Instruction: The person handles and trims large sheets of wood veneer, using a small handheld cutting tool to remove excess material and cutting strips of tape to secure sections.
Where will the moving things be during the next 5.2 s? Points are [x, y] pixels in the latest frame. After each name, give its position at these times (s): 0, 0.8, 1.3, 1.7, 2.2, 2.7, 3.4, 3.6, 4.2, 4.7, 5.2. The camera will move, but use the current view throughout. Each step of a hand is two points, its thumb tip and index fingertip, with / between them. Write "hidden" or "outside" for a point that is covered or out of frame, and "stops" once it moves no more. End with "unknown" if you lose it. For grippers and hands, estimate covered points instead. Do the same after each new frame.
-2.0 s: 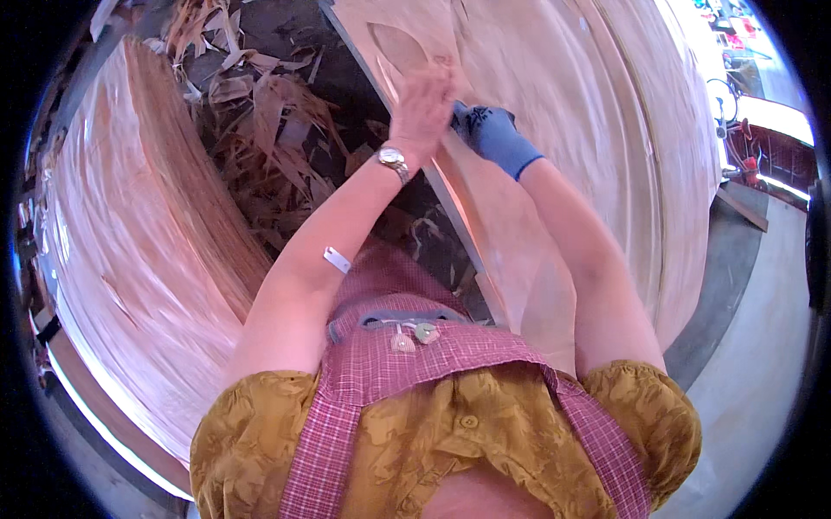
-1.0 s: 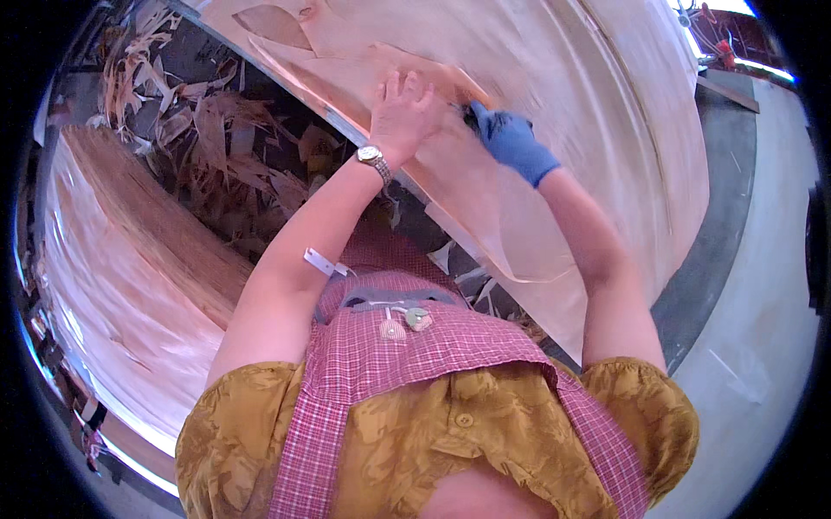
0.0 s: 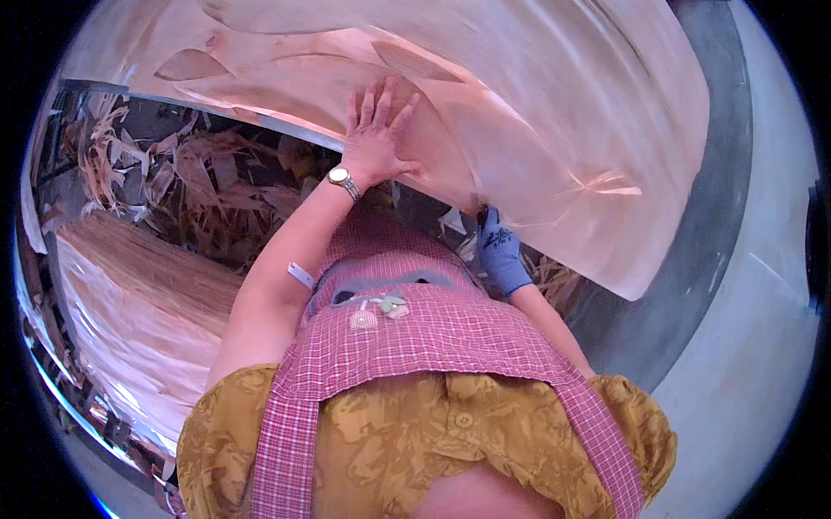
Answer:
small utility knife: [482, 211] [554, 147] [518, 207] [528, 195] [540, 197] [550, 122] [644, 176] hidden hidden hidden hidden
ragged veneer offcut with holes: [351, 47] [351, 47] [377, 47] [382, 46] [379, 49] [388, 28] [509, 65] [601, 267] [615, 296] hidden hidden
right hand: [485, 225]/[491, 215] [550, 153]/[553, 143] [514, 219]/[518, 205] [516, 210]/[512, 205] [522, 201]/[526, 200] [548, 131]/[588, 117] [627, 171]/[637, 155] [619, 337]/[628, 340] [342, 224]/[332, 193] [310, 257]/[299, 211] [309, 252]/[299, 217]

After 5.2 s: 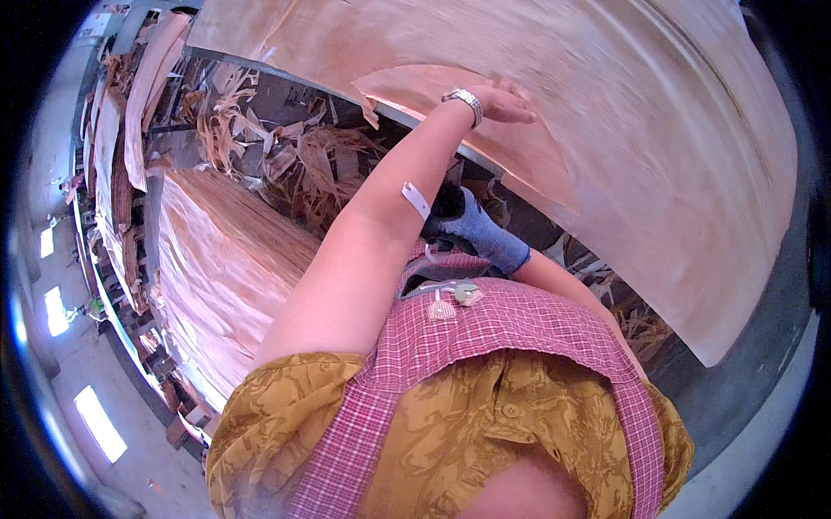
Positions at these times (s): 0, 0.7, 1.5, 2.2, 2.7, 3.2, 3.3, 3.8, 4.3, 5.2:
small utility knife: hidden [580, 148] [571, 111] [607, 186] [542, 106] [400, 68] [414, 71] [484, 81] [478, 83] [590, 183]
white tape strip: hidden [518, 135] [556, 119] [531, 116] [511, 115] [484, 99] [479, 96] [456, 83] hidden hidden
left hand: [533, 121]/[530, 111] [516, 135]/[521, 105] [514, 138]/[529, 104] [563, 216]/[583, 180] [459, 126]/[450, 104] [382, 104]/[373, 72] [386, 105]/[383, 74] [401, 95]/[403, 65] [440, 97]/[456, 72] [485, 165]/[494, 123]
right hand: [417, 224]/[414, 194] [547, 164]/[542, 165] [567, 119]/[577, 116] [587, 195]/[589, 206] [522, 118]/[519, 120] [394, 80]/[414, 70] [408, 84]/[423, 73] [463, 88]/[466, 91] [466, 89]/[471, 95] [579, 191]/[584, 189]

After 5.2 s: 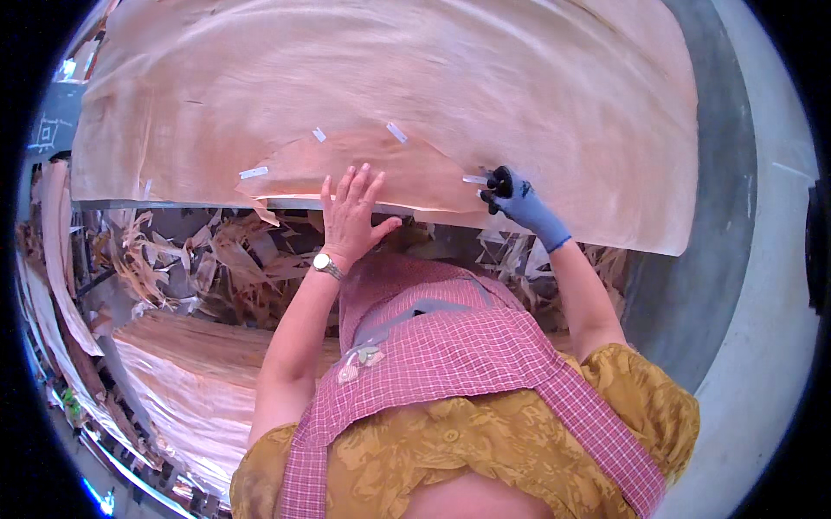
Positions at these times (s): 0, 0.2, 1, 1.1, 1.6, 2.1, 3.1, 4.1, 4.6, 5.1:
small utility knife: [492, 178] [499, 178] [504, 231] [503, 233] [534, 184] [547, 225] [603, 219] [604, 237] [611, 242] [615, 241]
large taped veneer sheet: [390, 71] [390, 71] [390, 71] [390, 71] [390, 71] [390, 71] [353, 62] [341, 52] [341, 51] [327, 58]
white tape strip: hidden hidden [484, 194] [484, 194] [484, 194] [484, 194] [512, 182] [511, 200] [522, 206] [522, 210]
white tape piece: [475, 179] [475, 179] [475, 179] [475, 179] [475, 179] [475, 179] [492, 168] [494, 184] [504, 188] [502, 194]
white tape piece: [253, 173] [253, 173] [253, 173] [253, 173] [253, 173] [253, 173] [254, 176] [235, 181] [223, 179] [216, 165]
white tape piece: [319, 134] [319, 134] [319, 134] [319, 134] [319, 134] [319, 134] [319, 142] [306, 145] [302, 145] [297, 137]
small veneer scrap: hidden hidden [456, 216] [454, 215] [435, 218] [299, 261] [316, 231] stops
left hand: [390, 213]/[382, 171] [372, 214]/[372, 184] [437, 224]/[426, 235] [435, 211]/[433, 224] [416, 214]/[413, 219] [290, 271]/[290, 277] [216, 181]/[226, 188] [180, 182]/[182, 186] [162, 177]/[164, 179] [115, 201]/[145, 184]
right hand: [485, 191]/[489, 185] [487, 189]/[504, 179] [506, 245]/[504, 224] [507, 244]/[505, 223] [536, 190]/[548, 172] [540, 245]/[540, 208] [604, 216]/[609, 204] [605, 234]/[612, 222] [613, 240]/[623, 226] [617, 239]/[627, 227]

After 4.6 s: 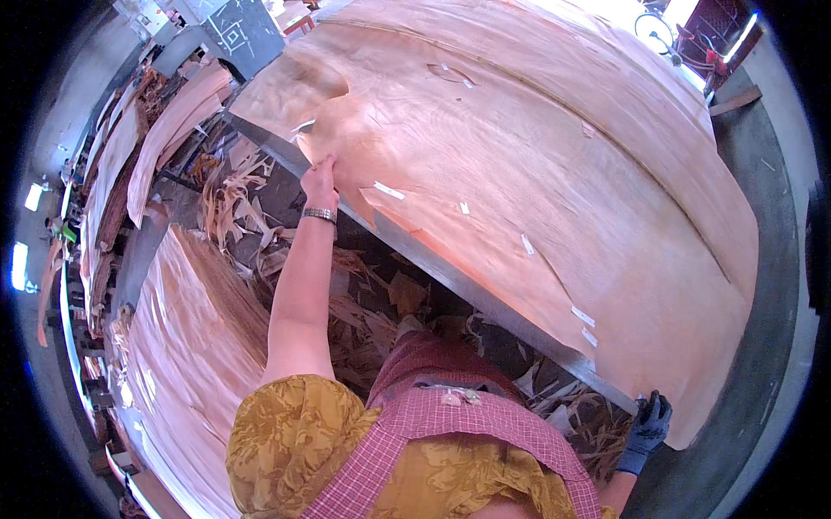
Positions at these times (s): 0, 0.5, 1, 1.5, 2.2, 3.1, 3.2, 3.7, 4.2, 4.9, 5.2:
small utility knife: [643, 405] [646, 404] hidden hidden hidden hidden hidden hidden hidden [527, 103] [533, 97]
curved veneer patch: [480, 257] [478, 247] [470, 261] [463, 252] [466, 261] [469, 288] [464, 285] [465, 293] [464, 232] hidden hidden
large taped veneer sheet: [513, 162] [499, 161] [463, 149] [452, 126] [460, 131] [497, 132] [496, 122] [507, 119] [499, 101] [427, 68] [418, 77]
long thin bamboo stick: [552, 97] [552, 97] [552, 97] [552, 97] [552, 97] [552, 97] [552, 97] [552, 97] [552, 97] [440, 84] [428, 75]
white tape strip: [590, 337] [590, 336] [565, 331] [573, 331] [588, 347] [590, 365] [586, 360] [585, 368] hidden hidden hidden
white tape piece: [527, 244] [526, 242] [517, 247] [507, 242] [523, 248] [530, 262] [525, 259] [520, 268] hidden hidden hidden
white tape piece: [583, 317] [583, 317] [560, 313] [566, 311] [581, 325] [586, 343] [582, 339] [577, 347] hidden hidden hidden
white tape piece: [388, 191] [388, 178] [398, 219] [388, 199] [388, 208] [383, 226] [374, 227] [378, 237] hidden hidden hidden
white tape piece: [464, 208] [465, 200] [462, 222] [453, 208] [461, 216] [460, 230] [453, 229] [454, 238] hidden hidden hidden
left hand: [333, 154]/[332, 156] [282, 135]/[309, 148] [283, 143]/[280, 150] [262, 116]/[262, 124] [258, 120]/[258, 127] [256, 143]/[257, 150] [239, 140]/[241, 147] [239, 157]/[239, 163] [307, 96]/[292, 101] [312, 88]/[302, 83] [292, 78]/[284, 79]
right hand: [644, 403]/[658, 392] [648, 404]/[661, 393] [644, 407]/[649, 397] [652, 414]/[661, 400] [648, 431]/[662, 415] [636, 449]/[650, 435] [634, 439]/[644, 427] [629, 454]/[642, 438] [651, 301]/[661, 288] [534, 107]/[535, 91] [544, 96]/[542, 88]

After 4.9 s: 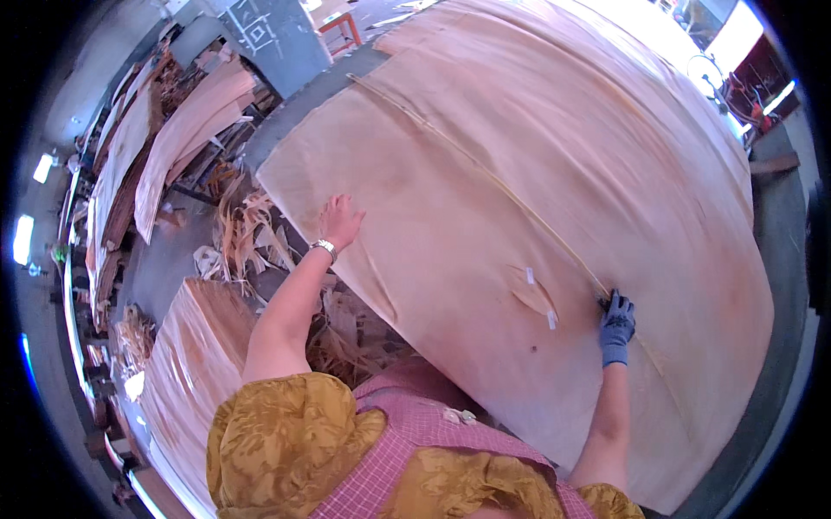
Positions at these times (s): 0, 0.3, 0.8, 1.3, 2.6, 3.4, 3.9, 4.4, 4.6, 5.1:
small utility knife: [604, 304] [613, 314] [582, 341] [544, 321] [530, 361] [488, 405] [475, 364] [472, 367] [476, 371] [500, 388]
large taped veneer sheet: [519, 247] [501, 231] [466, 224] [461, 222] [404, 259] [417, 303] [389, 304] [365, 317] [355, 320] hidden
long thin bamboo stick: [517, 199] [502, 179] [455, 198] [451, 220] [439, 240] [429, 302] [419, 284] [418, 288] [432, 303] [430, 278]
left hand: [363, 214]/[349, 198] [334, 173]/[321, 163] [332, 114]/[324, 117] [291, 152]/[288, 153] [239, 212]/[241, 210] [216, 232]/[215, 232] [212, 239]/[211, 236] [219, 223]/[217, 219] [237, 212]/[235, 207] [290, 224]/[282, 214]
right hand: [608, 312]/[618, 291] [622, 320]/[626, 309] [588, 340]/[598, 330] [555, 327]/[561, 311] [534, 360]/[546, 350] [495, 403]/[505, 394] [479, 364]/[488, 358] [479, 370]/[486, 361] [484, 377]/[490, 366] [505, 384]/[517, 382]

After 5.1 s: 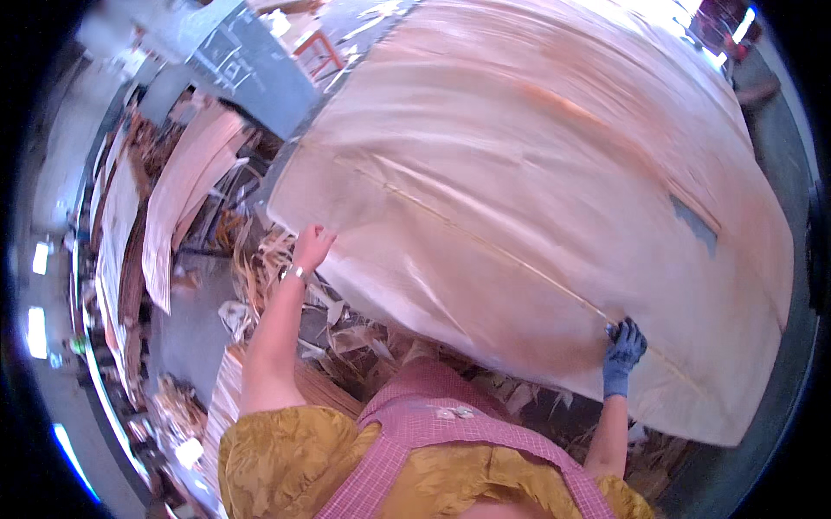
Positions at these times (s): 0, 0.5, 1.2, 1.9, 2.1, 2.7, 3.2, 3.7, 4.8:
small utility knife: [612, 333] hidden hidden hidden hidden [596, 309] [593, 309] [594, 316] [273, 217]
large veneer sheet with a hole: [545, 240] [515, 201] [501, 199] [478, 207] [483, 211] [517, 241] [556, 246] stops
long thin bamboo stick: [500, 249] [500, 185] [474, 216] [478, 209] [471, 213] [511, 245] [546, 254] [538, 250] [299, 147]
left hand: [331, 235]/[317, 229] [298, 170]/[288, 169] [288, 183]/[284, 187] [264, 213]/[264, 214] [262, 221]/[259, 225] [260, 213]/[258, 211] [394, 261]/[393, 236] [419, 258]/[413, 231] [255, 311]/[253, 309]
right hand: [615, 327]/[625, 320] [631, 338]/[639, 329] [625, 324]/[630, 314] [629, 322]/[634, 308] [624, 320]/[629, 307] [604, 314]/[608, 301] [595, 306]/[608, 288] [589, 313]/[611, 294] [279, 214]/[268, 202]

